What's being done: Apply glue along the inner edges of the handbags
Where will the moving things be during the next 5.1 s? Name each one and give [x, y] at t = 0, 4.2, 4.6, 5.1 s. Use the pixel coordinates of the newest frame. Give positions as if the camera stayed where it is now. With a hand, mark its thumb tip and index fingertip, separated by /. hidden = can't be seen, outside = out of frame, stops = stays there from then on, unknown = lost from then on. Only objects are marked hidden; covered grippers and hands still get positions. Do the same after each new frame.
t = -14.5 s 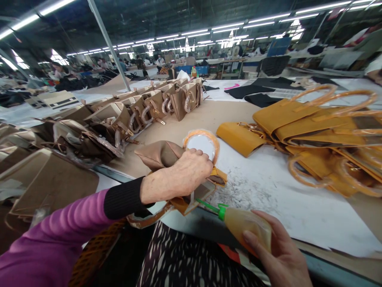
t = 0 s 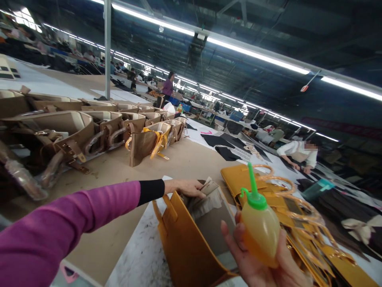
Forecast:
glue bottle with green nozzle: [260, 226] outside outside outside
mustard handbag with brown lining: [194, 237] hidden [167, 269] [169, 270]
right hand: [285, 226]/[258, 211] outside/[276, 276] outside outside

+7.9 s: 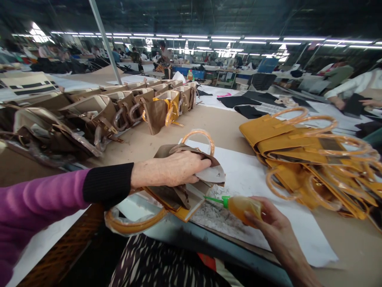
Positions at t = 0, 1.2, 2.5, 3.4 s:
glue bottle with green nozzle: [243, 209] [241, 226] [241, 249] hidden
mustard handbag with brown lining: [182, 183] [178, 192] stops
left hand: [197, 179]/[203, 171] [196, 186]/[202, 179] stops
right hand: [247, 209]/[248, 202] [243, 224]/[244, 215] [244, 247]/[238, 234] unknown

